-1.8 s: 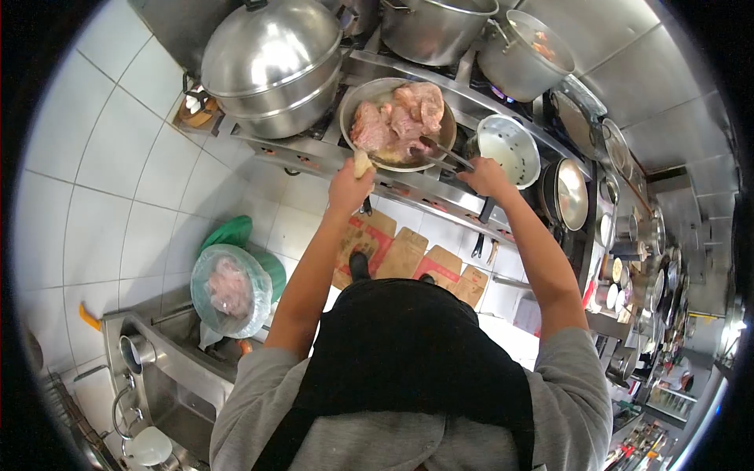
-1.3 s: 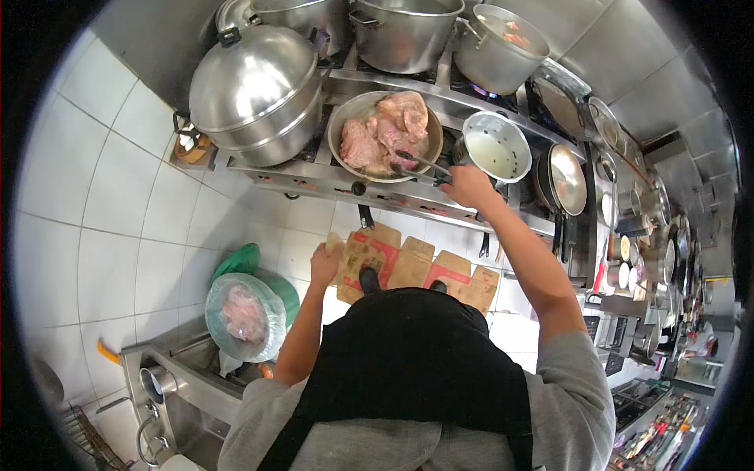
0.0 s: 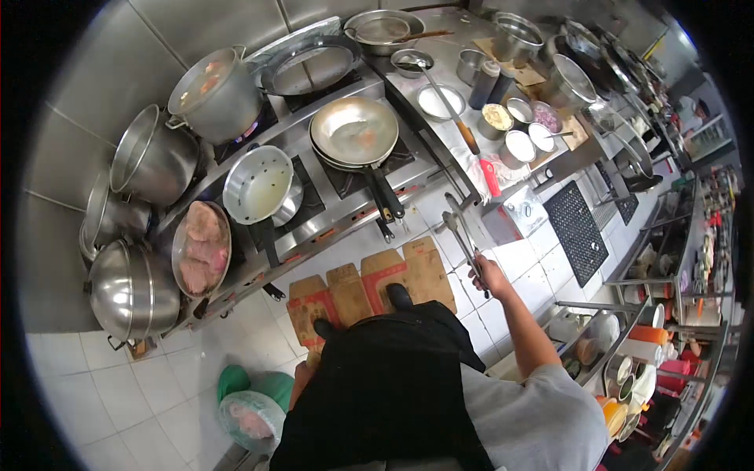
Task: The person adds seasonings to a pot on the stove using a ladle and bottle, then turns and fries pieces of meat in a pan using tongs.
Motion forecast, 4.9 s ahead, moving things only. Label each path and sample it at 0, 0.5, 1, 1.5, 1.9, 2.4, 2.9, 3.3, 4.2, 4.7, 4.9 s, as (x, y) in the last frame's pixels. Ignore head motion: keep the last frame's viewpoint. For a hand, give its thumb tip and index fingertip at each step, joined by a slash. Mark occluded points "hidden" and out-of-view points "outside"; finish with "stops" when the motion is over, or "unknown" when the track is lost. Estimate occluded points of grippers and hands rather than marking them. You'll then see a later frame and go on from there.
metal tongs: (463, 239) (452, 214) (444, 213) stops
small yellowish cloth: hidden (313, 405) (350, 411) (351, 386) (352, 394) (372, 410) outside (560, 434) stops
left hand: (320, 366)/(313, 371) (322, 401)/(314, 407) (353, 404)/(345, 410) (354, 382)/(345, 386) (348, 385)/(346, 391) (370, 410)/(372, 414) (509, 470)/outside (550, 466)/outside outside outside outside
right hand: (477, 252)/(470, 270) (463, 194)/(442, 206) (441, 235)/(441, 242) (435, 275)/(441, 277) (430, 281)/(439, 282) (398, 308)/(394, 304) (399, 365)/(395, 361) (430, 393)/(423, 385) (362, 372)/(363, 365) (349, 368)/(350, 364) (387, 327)/(385, 325)

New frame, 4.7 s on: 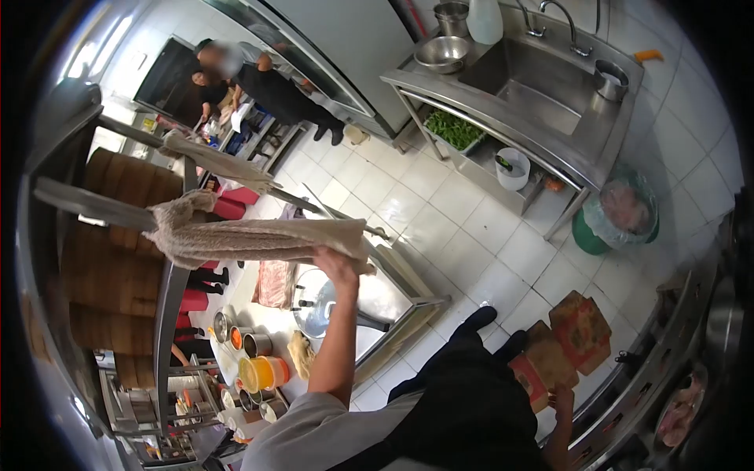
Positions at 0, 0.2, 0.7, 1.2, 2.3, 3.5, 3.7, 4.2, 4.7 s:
long beige towel: (262, 239) (268, 259) hidden hidden hidden hidden hidden hidden hidden
left hand: (323, 243)/(335, 236) (437, 239)/(443, 248) (467, 187)/(483, 201) (353, 353)/(426, 256) outside outside outside outside outside
right hand: (556, 385)/(555, 384) (523, 419)/(525, 417) (504, 420)/(506, 418) (465, 456)/(458, 453) outside outside outside outside outside

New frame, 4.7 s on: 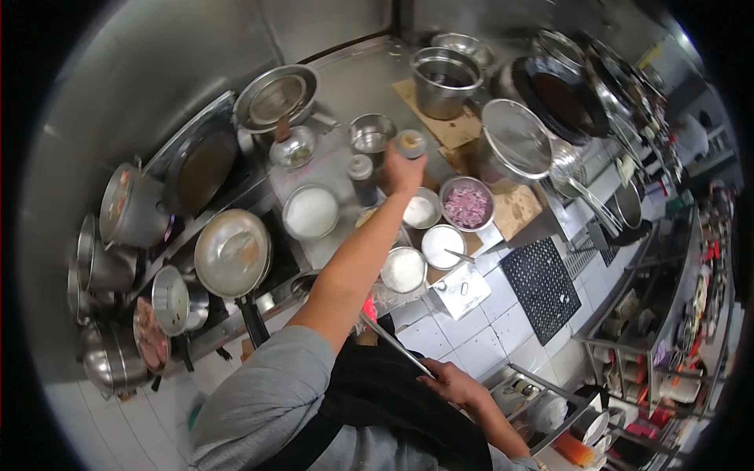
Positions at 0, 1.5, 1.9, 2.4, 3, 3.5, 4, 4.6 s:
steel ladle with wooden handle: (383, 334) (148, 352) (148, 354) (151, 355) (154, 352) (152, 353) (158, 336) (151, 348)
dark sauce squeeze bottle with yellowish cap: (408, 153) (168, 342) stops
left hand: (426, 154)/(402, 139) (172, 349)/(163, 342) (173, 348)/(164, 340) (170, 352)/(160, 341) (168, 350)/(159, 341) (167, 349)/(157, 339) stops
right hand: (421, 379)/(418, 366) (181, 351)/(187, 353) (181, 352)/(188, 355) (183, 354)/(189, 356) (186, 352)/(192, 354) (183, 352)/(190, 354) (195, 345)/(199, 336) (181, 348)/(188, 349)

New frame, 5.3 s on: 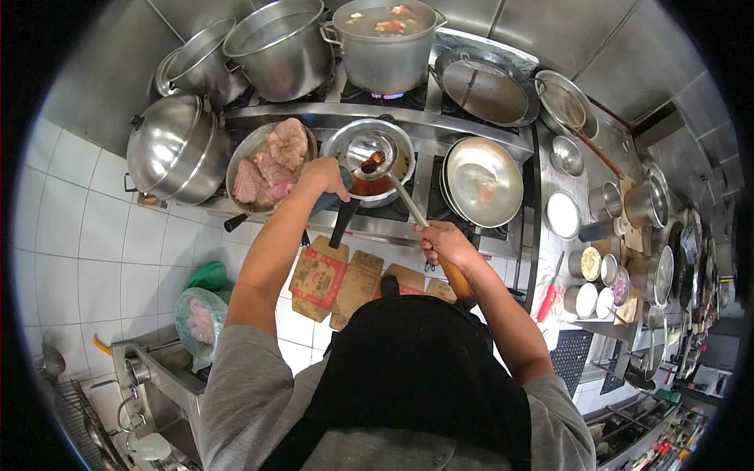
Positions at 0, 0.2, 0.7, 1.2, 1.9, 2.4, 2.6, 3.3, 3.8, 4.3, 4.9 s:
steel ladle with wooden handle: (408, 201) (408, 201) (411, 203) (411, 205) (410, 198) (404, 190) (399, 194) (421, 170) (414, 184) (407, 205) (411, 204)
dark sauce squeeze bottle with yellowish cap: (332, 192) (332, 191) (331, 192) (331, 192) (320, 198) (295, 222) (293, 238) (288, 246) (290, 247) (319, 219) (319, 211)
left hand: (343, 200)/(328, 177) (344, 200)/(328, 176) (345, 200)/(329, 174) (346, 201)/(328, 176) (345, 186)/(326, 166) (313, 215)/(296, 199) (306, 233)/(290, 219) (303, 242)/(288, 228) (306, 239)/(290, 225) (340, 216)/(321, 198) (338, 213)/(319, 193)
right hand: (417, 227)/(421, 237) (419, 227)/(416, 234) (421, 228)/(420, 235) (420, 231)/(423, 238) (416, 224)/(422, 236) (414, 210)/(423, 208) (405, 199)/(411, 206) (431, 199)/(436, 202) (428, 226)/(431, 211) (417, 239)/(418, 244) (420, 237)/(423, 244)

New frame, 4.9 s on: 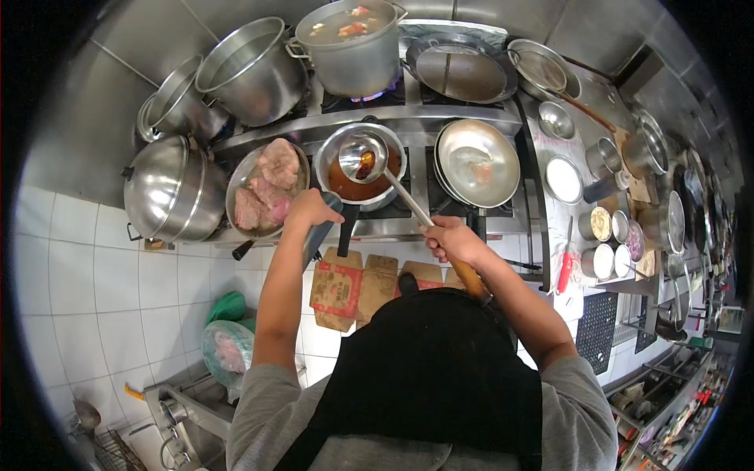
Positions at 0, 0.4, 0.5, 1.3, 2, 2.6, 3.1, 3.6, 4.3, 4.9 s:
steel ladle with wooden handle: (408, 199) (405, 197) (405, 194) (408, 189) (419, 174) (418, 166) (474, 176) (581, 172) (573, 166) (571, 189)
dark sauce squeeze bottle with yellowish cap: (320, 224) (317, 224) (315, 222) (283, 206) (354, 217) (346, 293) (395, 232) (507, 175) (642, 188) (643, 191)
left hand: (339, 222)/(317, 207) (339, 214)/(316, 202) (338, 200)/(316, 189) (292, 193)/(271, 182) (380, 212)/(352, 191) (371, 292)/(335, 278) (425, 239)/(401, 205) (536, 184)/(524, 150) (654, 203)/(657, 178) (652, 199)/(652, 176)
right hand: (423, 230)/(427, 237) (420, 227)/(424, 234) (423, 227)/(426, 223) (437, 230)/(436, 207) (430, 199)/(436, 193) (442, 192)/(438, 176) (491, 200)/(473, 198) (577, 204)/(586, 188) (561, 203)/(569, 188) (595, 297)/(607, 282)

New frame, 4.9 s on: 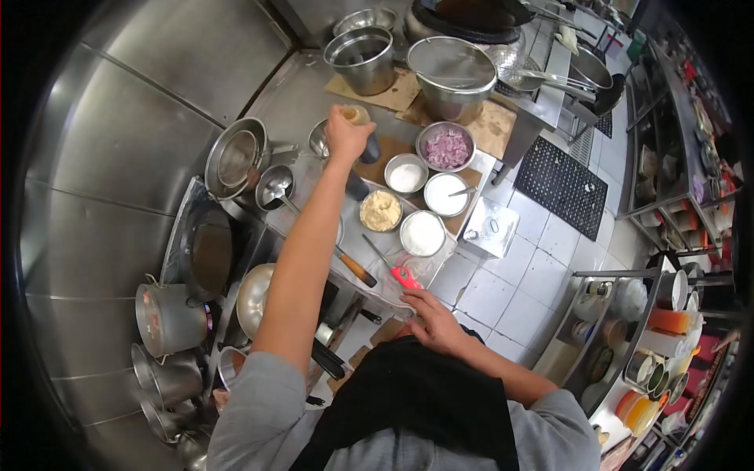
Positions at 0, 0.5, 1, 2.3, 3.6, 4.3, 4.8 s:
metal tongs: (369, 316) (369, 316) (369, 316) (369, 316) (369, 316) (369, 316) (398, 293)
dark sauce squeeze bottle with yellowish cap: (360, 133) (363, 154) stops
left hand: (373, 125)/(345, 110) (372, 144)/(349, 131) (373, 122)/(357, 104) (454, 405)/(453, 392) (369, 428)/(367, 423) (371, 437)/(372, 439) (395, 442)/(399, 443)
right hand: (410, 322)/(405, 298) (420, 321)/(418, 298) (414, 334)/(415, 314) (465, 447)/(470, 436) (387, 449)/(384, 438) (391, 378)/(392, 359) (393, 287)/(393, 269)

